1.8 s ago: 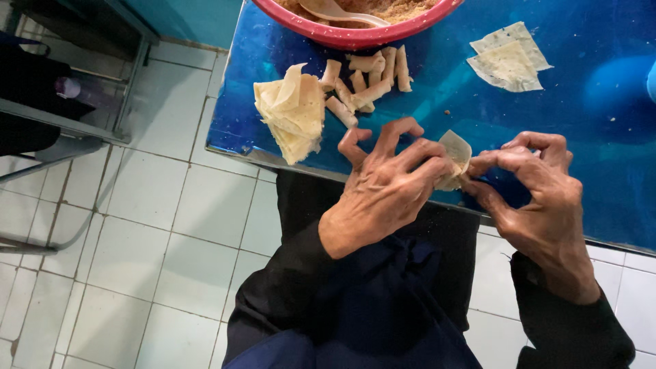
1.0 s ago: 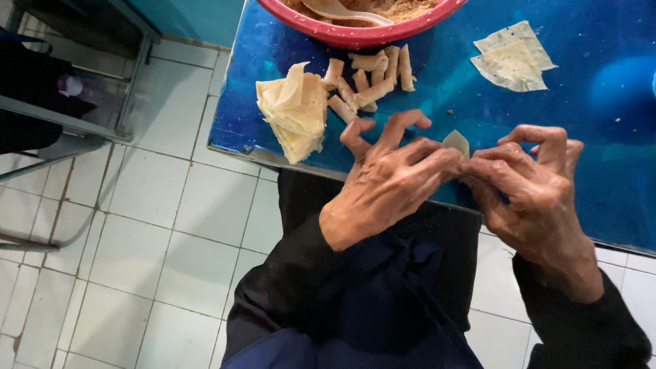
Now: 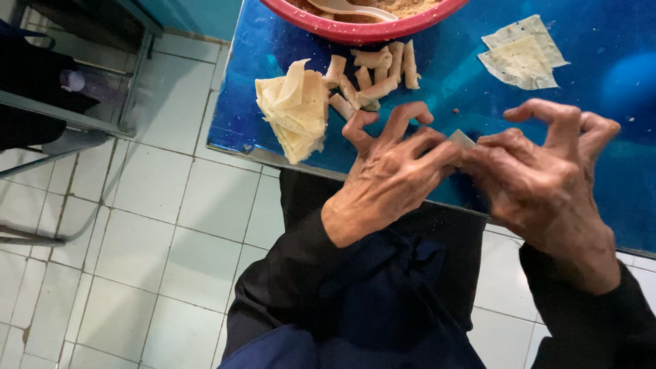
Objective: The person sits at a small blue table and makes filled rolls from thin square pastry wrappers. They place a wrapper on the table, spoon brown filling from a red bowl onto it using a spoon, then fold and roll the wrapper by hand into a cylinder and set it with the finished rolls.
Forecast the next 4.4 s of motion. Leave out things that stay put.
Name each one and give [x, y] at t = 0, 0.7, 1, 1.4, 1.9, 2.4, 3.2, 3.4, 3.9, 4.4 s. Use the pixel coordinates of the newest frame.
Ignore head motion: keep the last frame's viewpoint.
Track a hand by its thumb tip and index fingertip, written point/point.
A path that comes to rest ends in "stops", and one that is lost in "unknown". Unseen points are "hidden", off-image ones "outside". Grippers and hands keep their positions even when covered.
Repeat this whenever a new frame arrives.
thin square pastry wrapper: [461, 146] [462, 143] [460, 140] [456, 137] [463, 117] [432, 96] [375, 58] [359, 47] stops
thin square pastry wrapper: [518, 64] [518, 64] [518, 64] [518, 64] [518, 64] [518, 64] [521, 45] [538, 39] outside [463, 149]
left hand: [448, 171]/[454, 155] [449, 158]/[450, 144] [450, 149]/[455, 142] [437, 145]/[449, 106] [368, 101]/[337, 57] [339, 99]/[336, 46] [451, 107]/[475, 64] [487, 79]/[528, 41] [500, 107]/[504, 58] [435, 143]/[457, 132]
right hand: [464, 167]/[471, 153] [472, 164]/[473, 150] [471, 161]/[475, 148] [471, 162]/[473, 134] [477, 134]/[476, 97] [394, 89]/[403, 79] [540, 53]/[552, 53] [559, 38]/[565, 36] outside [469, 163]/[472, 154]

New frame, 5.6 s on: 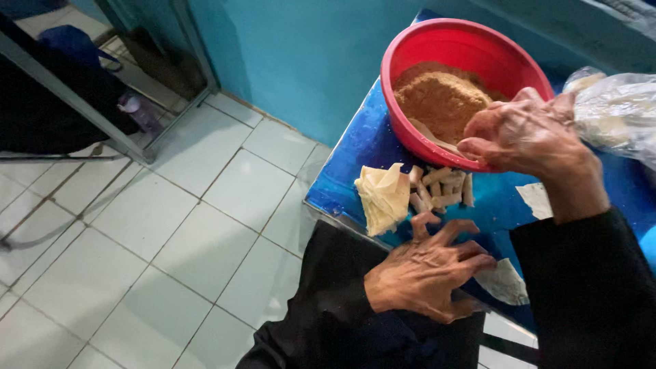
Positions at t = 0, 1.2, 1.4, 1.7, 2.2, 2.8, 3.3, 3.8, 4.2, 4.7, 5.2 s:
thin square pastry wrapper: [503, 282] [503, 282] [503, 282] [503, 282] [503, 282] [503, 282] [503, 282] [503, 282] [503, 282] [500, 296] [510, 299]
pale plastic spoon: [439, 140] [448, 130] [449, 137] [497, 135] [549, 273] [528, 304] [527, 305] [487, 138] [458, 167] stops
left hand: [471, 316]/[490, 265] [474, 326]/[482, 285] [475, 324]/[476, 286] [476, 321]/[480, 286] [473, 316]/[478, 289] [470, 310]/[475, 283] [472, 307]/[474, 283] [472, 303]/[477, 274] [465, 296]/[465, 282] [466, 293]/[470, 292] [487, 303]/[499, 294]
right hand: [470, 153]/[479, 142] [476, 130]/[475, 128] [477, 125]/[471, 126] [548, 131]/[534, 131] [599, 286]/[585, 279] [564, 330]/[561, 323] [575, 346]/[571, 339] [552, 187]/[550, 168] [543, 294]/[550, 290] [514, 313]/[529, 312] [511, 312]/[521, 303]

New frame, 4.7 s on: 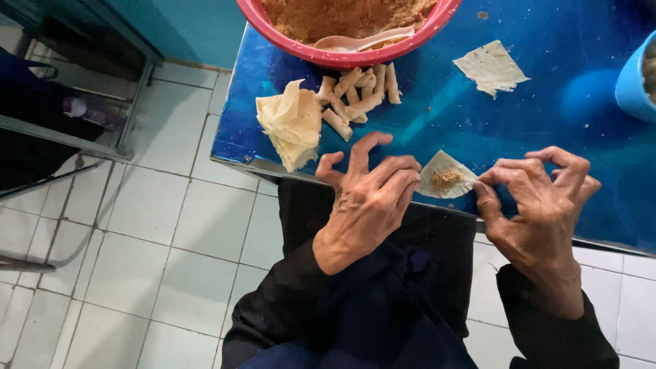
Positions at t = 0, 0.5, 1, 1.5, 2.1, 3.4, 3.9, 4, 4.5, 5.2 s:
thin square pastry wrapper: [446, 176] [451, 176] [456, 177] [451, 177] [446, 174] [443, 167] [445, 163] [446, 164] [445, 162] [445, 152]
left hand: [412, 184]/[414, 181] [433, 187]/[441, 175] [444, 185]/[444, 172] [439, 187]/[447, 173] [435, 199]/[436, 186] [426, 174]/[438, 162] [436, 179]/[436, 170] [433, 179]/[439, 167] [438, 173]/[437, 164] [433, 167]/[442, 154]
right hand: [475, 188]/[489, 183] [467, 188]/[473, 176] [477, 194]/[479, 170] [476, 188]/[469, 182] [454, 195]/[464, 181] [451, 179]/[454, 164] [453, 188]/[457, 171] [453, 191]/[456, 171] [449, 180]/[454, 164] [456, 172]/[461, 162]

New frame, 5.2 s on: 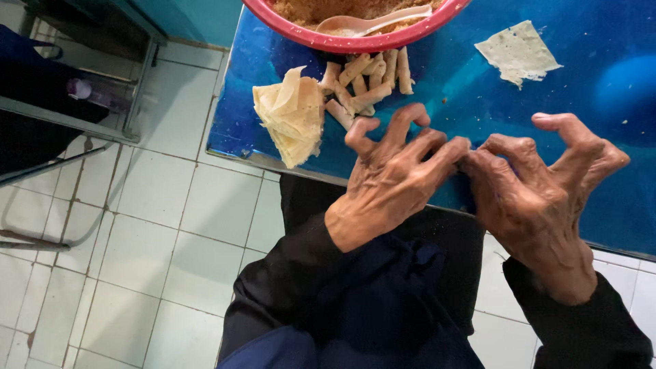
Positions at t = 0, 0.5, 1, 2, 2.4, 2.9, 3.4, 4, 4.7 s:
thin square pastry wrapper: [461, 146] [462, 137] [474, 126] hidden hidden hidden hidden hidden hidden
ragged-edged square pastry wrapper: [518, 53] [518, 53] [518, 53] [518, 53] [519, 61] [476, 148] [488, 158] stops
pale plastic spoon: [371, 24] [371, 24] [371, 24] [371, 24] [371, 24] [371, 24] [371, 24] [365, 3] outside
left hand: [445, 162]/[457, 148] [403, 148]/[394, 105] [373, 109]/[331, 56] [355, 89]/[345, 58] [363, 95]/[344, 62] [427, 156]/[433, 136] [459, 184]/[459, 156] [463, 178]/[464, 138] [467, 180]/[470, 139]
right hand: [472, 168]/[477, 157] [463, 170]/[479, 133] [476, 142]/[484, 122] [533, 89]/[556, 74] [546, 85]/[558, 81] [485, 177]/[494, 171] [531, 131]/[542, 122] [391, 4]/outside outside

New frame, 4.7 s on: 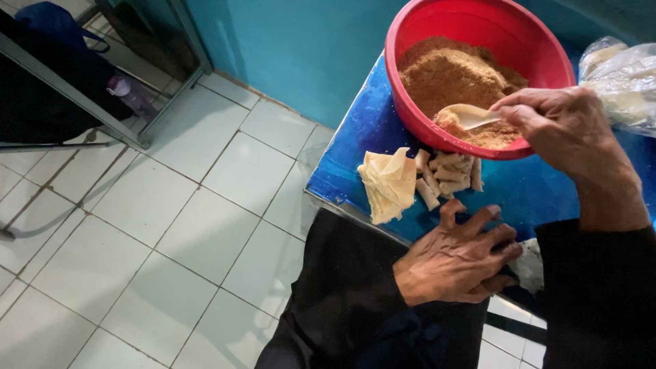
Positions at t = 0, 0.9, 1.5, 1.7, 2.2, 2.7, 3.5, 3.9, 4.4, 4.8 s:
pale plastic spoon: [482, 118] [552, 136] [588, 264] [567, 282] [545, 278] [541, 277] [601, 148] [466, 140] stops
left hand: [508, 286]/[513, 252] [502, 284]/[506, 250] [498, 295]/[509, 250] [499, 296]/[506, 256] [496, 295]/[505, 257] [498, 295]/[505, 257] [500, 286]/[501, 251] [492, 273]/[492, 261] [496, 262]/[494, 263] [503, 268]/[508, 264]
right hand: [511, 107]/[503, 108] [575, 134]/[566, 132] [612, 270]/[600, 257] [588, 292]/[575, 288] [570, 303]/[564, 292] [571, 305]/[564, 292] [628, 175]/[610, 162] [557, 224]/[557, 200] [543, 295]/[552, 292] [541, 298]/[551, 286]

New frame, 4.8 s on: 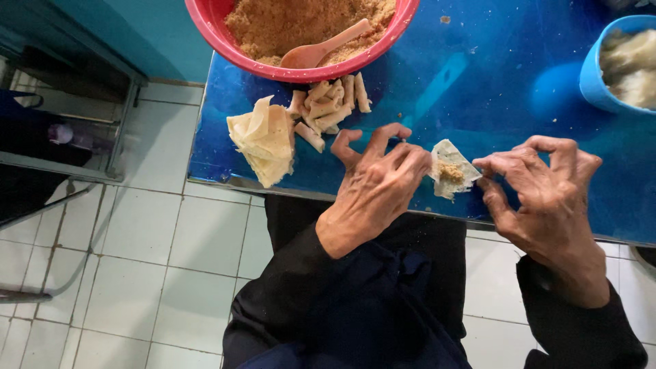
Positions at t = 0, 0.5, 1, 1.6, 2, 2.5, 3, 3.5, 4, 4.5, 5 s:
ragged-edged square pastry wrapper: [451, 169] [445, 170] [446, 169] [446, 162] [450, 159] [449, 154] [448, 149] [452, 151] [457, 152] [448, 132] [430, 110]
left hand: [420, 171]/[424, 165] [407, 169]/[417, 162] [425, 174]/[442, 161] [429, 174]/[434, 172] [431, 161]/[446, 159] [435, 169]/[442, 161] [436, 160]/[441, 154] [433, 158]/[445, 148] [430, 155]/[441, 151] [386, 167]/[382, 131] [285, 159]/[244, 115]
right hand: [481, 185]/[485, 169] [476, 175]/[474, 170] [463, 185]/[470, 170] [456, 186]/[459, 173] [460, 169]/[461, 156] [462, 181]/[463, 157] [458, 164]/[464, 152] [454, 166]/[462, 151] [466, 155]/[468, 142] [443, 163]/[466, 117] [432, 118]/[439, 105]

